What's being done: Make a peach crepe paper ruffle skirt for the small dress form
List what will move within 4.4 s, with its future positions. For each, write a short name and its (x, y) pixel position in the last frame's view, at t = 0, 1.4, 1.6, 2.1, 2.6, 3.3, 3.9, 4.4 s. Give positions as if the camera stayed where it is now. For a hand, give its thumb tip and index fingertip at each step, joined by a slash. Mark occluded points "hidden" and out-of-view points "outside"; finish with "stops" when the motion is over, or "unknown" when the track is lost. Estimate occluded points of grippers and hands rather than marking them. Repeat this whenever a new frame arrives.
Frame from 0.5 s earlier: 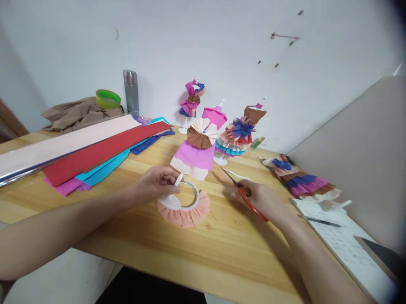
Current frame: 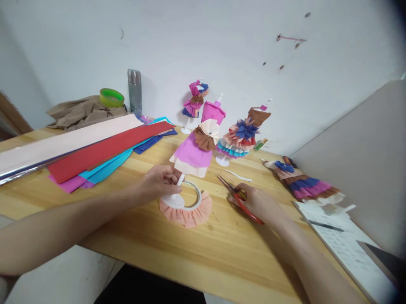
small dress form in magenta paper dress with brown and cream rosette: (199, 145) (213, 161) (215, 163) (220, 168) (222, 170) (223, 171) (222, 169) (221, 168)
scissors with red and yellow handles: (237, 197) (234, 224) (234, 224) (233, 225) stops
left hand: (183, 191)/(179, 184) (187, 209)/(181, 203) (187, 210)/(183, 205) (187, 213)/(184, 209) (183, 215)/(182, 212) (181, 213)/(178, 210) stops
right hand: (230, 196)/(234, 193) (220, 230)/(206, 225) (225, 235)/(208, 224) (234, 241)/(209, 227) (230, 239)/(208, 226) (227, 240)/(209, 226) (227, 240)/(210, 227) (227, 241)/(212, 231)

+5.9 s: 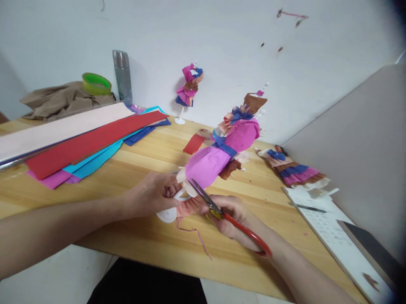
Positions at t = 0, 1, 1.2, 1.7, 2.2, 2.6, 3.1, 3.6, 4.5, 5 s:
small dress form in magenta paper dress with brown and cream rosette: (216, 158) (216, 157) (217, 159) (218, 160) (219, 160) (220, 161) (217, 159) (214, 156) (195, 143) (188, 133)
scissors with red and yellow handles: (225, 216) (225, 213) (225, 216) (225, 217) (227, 219) (226, 219) (225, 217) (225, 216) (234, 187) (232, 173)
left hand: (176, 200)/(170, 198) (172, 198)/(168, 197) (173, 199)/(168, 198) (171, 196)/(170, 195) (170, 197)/(171, 196) (174, 197)/(173, 197) (170, 194)/(171, 195) (170, 190)/(169, 191) (173, 182)/(170, 180) (177, 177)/(175, 171)
right hand: (221, 233)/(202, 219) (217, 226)/(203, 219) (221, 230)/(203, 219) (221, 232)/(201, 220) (224, 234)/(202, 222) (221, 235)/(203, 224) (221, 228)/(204, 227) (217, 224)/(206, 228) (225, 184)/(228, 180) (235, 178)/(231, 170)

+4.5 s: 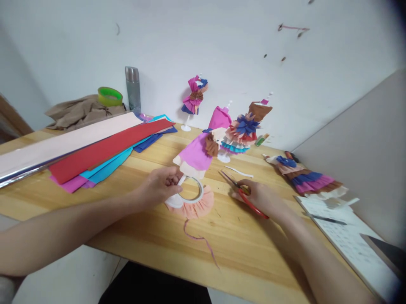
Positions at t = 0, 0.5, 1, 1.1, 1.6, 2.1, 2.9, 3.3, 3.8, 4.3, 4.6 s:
small dress form in magenta paper dress with brown and cream rosette: (202, 150) (196, 141) (173, 127) (170, 127) (165, 129) (178, 138) (208, 137) (192, 126) (189, 132) stops
scissors with red and yellow handles: (242, 194) (240, 180) (247, 173) stops
left hand: (181, 188)/(178, 186) (185, 183)/(183, 177) (176, 162)/(172, 159) (173, 159)/(169, 158) (172, 160)/(169, 159) (182, 162)/(178, 161) (199, 167)/(200, 161) (202, 154)/(199, 154) (202, 153)/(198, 160) (201, 159)/(195, 164) (201, 158)/(196, 162)
right hand: (232, 191)/(235, 187) (243, 185)/(238, 176) (223, 192)/(218, 189) (209, 242)/(198, 230) (234, 185)/(229, 187) (219, 170)/(212, 166) (228, 114)/(220, 114) (219, 126)/(214, 132) (196, 148)/(196, 152) (201, 143)/(208, 156) (199, 144)/(207, 156)

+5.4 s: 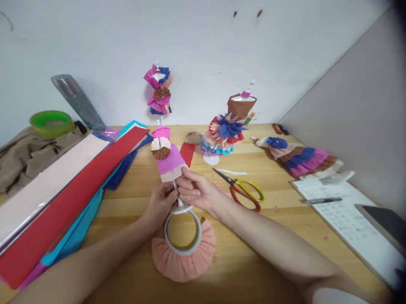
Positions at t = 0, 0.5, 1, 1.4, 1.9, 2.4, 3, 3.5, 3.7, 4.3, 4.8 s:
small dress form in magenta paper dress with brown and cream rosette: (167, 159) (167, 159) (166, 158) (168, 159) (161, 163) (168, 168) (166, 167) (166, 167) (165, 167) (166, 172) (164, 173)
white double-sided tape roll: (183, 231) (183, 231) (183, 231) (183, 231) (183, 231) (183, 231) (183, 231) (183, 231) (183, 231) (183, 231) (192, 236)
peach crepe paper ruffle: (183, 267) (183, 267) (183, 267) (183, 267) (183, 267) (183, 267) (183, 267) (183, 267) (183, 267) (183, 267) (197, 274)
left hand: (185, 190)/(183, 192) (185, 188)/(184, 190) (185, 189)/(181, 191) (185, 189)/(183, 192) (178, 180)/(175, 186) (182, 186)/(178, 189) (178, 185)/(175, 186) (178, 185)/(174, 189) (179, 187)/(174, 192) (177, 187)/(174, 194) (174, 197)/(171, 195)
right hand: (179, 167)/(191, 186) (181, 168)/(189, 179) (179, 174)/(191, 183) (179, 172)/(191, 184) (183, 169)/(189, 180) (186, 192)/(188, 198) (181, 179)/(175, 175) (182, 182)/(180, 177) (179, 186)/(174, 181) (195, 206)/(197, 212) (196, 211)/(197, 212)

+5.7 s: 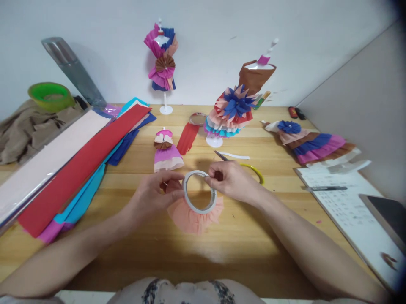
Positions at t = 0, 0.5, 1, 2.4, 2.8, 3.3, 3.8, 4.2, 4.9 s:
scissors with red and yellow handles: (242, 168) (242, 168) (242, 168) (242, 168) (242, 168) (239, 171) (237, 167) (239, 163) (238, 182)
white double-sided tape roll: (200, 192) (198, 179) (197, 179) (204, 172) (205, 177) (197, 163) (189, 153) (186, 152) (182, 141)
peach crepe paper ruffle: (195, 220) (195, 205) (193, 204) (199, 213) (199, 216) (197, 202) (191, 194) (188, 192) (179, 185)
left hand: (187, 190)/(186, 179) (176, 182)/(179, 174) (177, 179)/(177, 182) (174, 213)/(173, 220) (174, 222)/(172, 231) (167, 212)/(167, 223) (162, 209)/(162, 220) (160, 206)/(159, 217) (146, 194)/(142, 205)
right hand: (208, 178)/(215, 182) (213, 174)/(218, 179) (214, 174)/(219, 179) (213, 166)/(225, 172) (216, 160)/(225, 179) (242, 176)/(239, 172) (241, 172)/(236, 158) (241, 169)/(235, 161) (271, 187)/(224, 188)

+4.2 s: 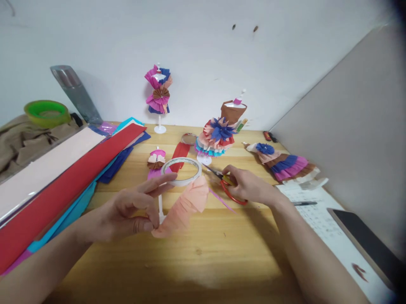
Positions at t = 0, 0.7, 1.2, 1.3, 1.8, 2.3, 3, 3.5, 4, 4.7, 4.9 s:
scissors with red and yellow handles: (227, 182) (225, 199) (218, 201) (217, 201) (216, 203) (213, 200) (219, 193) (217, 196) stops
white double-sided tape roll: (181, 171) (180, 163) (186, 168) (187, 169) (191, 171) (191, 172) (181, 170) (171, 156) (193, 186) (206, 210) (208, 200)
peach crepe paper ruffle: (183, 209) (175, 202) (181, 205) (182, 205) (185, 207) (186, 208) (183, 205) (167, 204) (177, 250) (170, 263) (163, 243)
left hand: (157, 225)/(155, 236) (147, 212)/(139, 224) unknown
right hand: (230, 186)/(224, 179) (252, 204)/(214, 205) (238, 190)/(210, 210) (236, 190)/(210, 211) (233, 194)/(211, 214) (228, 198)/(206, 210) (214, 209)/(208, 196) (222, 200)/(206, 183) (221, 184)/(202, 169) (221, 218)/(214, 229) (226, 212)/(217, 221)

